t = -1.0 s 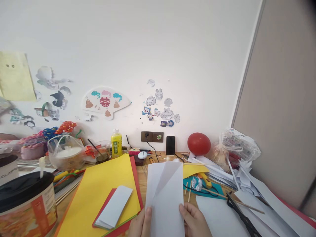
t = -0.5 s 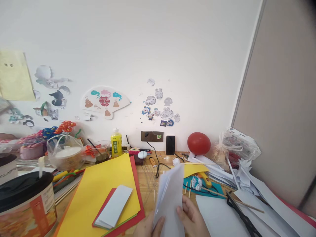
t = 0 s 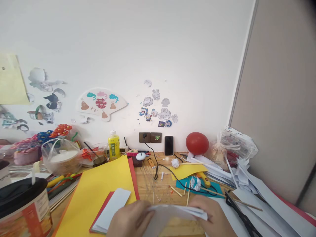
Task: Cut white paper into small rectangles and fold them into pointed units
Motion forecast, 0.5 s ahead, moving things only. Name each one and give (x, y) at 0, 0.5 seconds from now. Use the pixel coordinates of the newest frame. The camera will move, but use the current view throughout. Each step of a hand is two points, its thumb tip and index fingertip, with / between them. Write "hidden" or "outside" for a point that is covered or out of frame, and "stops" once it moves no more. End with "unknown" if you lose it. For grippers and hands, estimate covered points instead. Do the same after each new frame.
right hand: (189, 211)/(184, 214) (194, 218)/(186, 202)

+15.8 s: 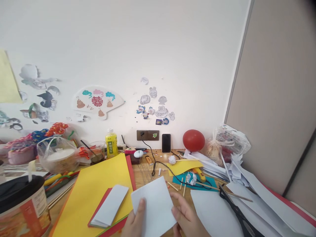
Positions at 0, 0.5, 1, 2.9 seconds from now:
stack of white paper sheets: (154, 207) (154, 207) (157, 209) (165, 199)
right hand: (173, 204)/(164, 195) (164, 234)/(166, 190) (173, 209)/(168, 197) (176, 196)/(172, 192)

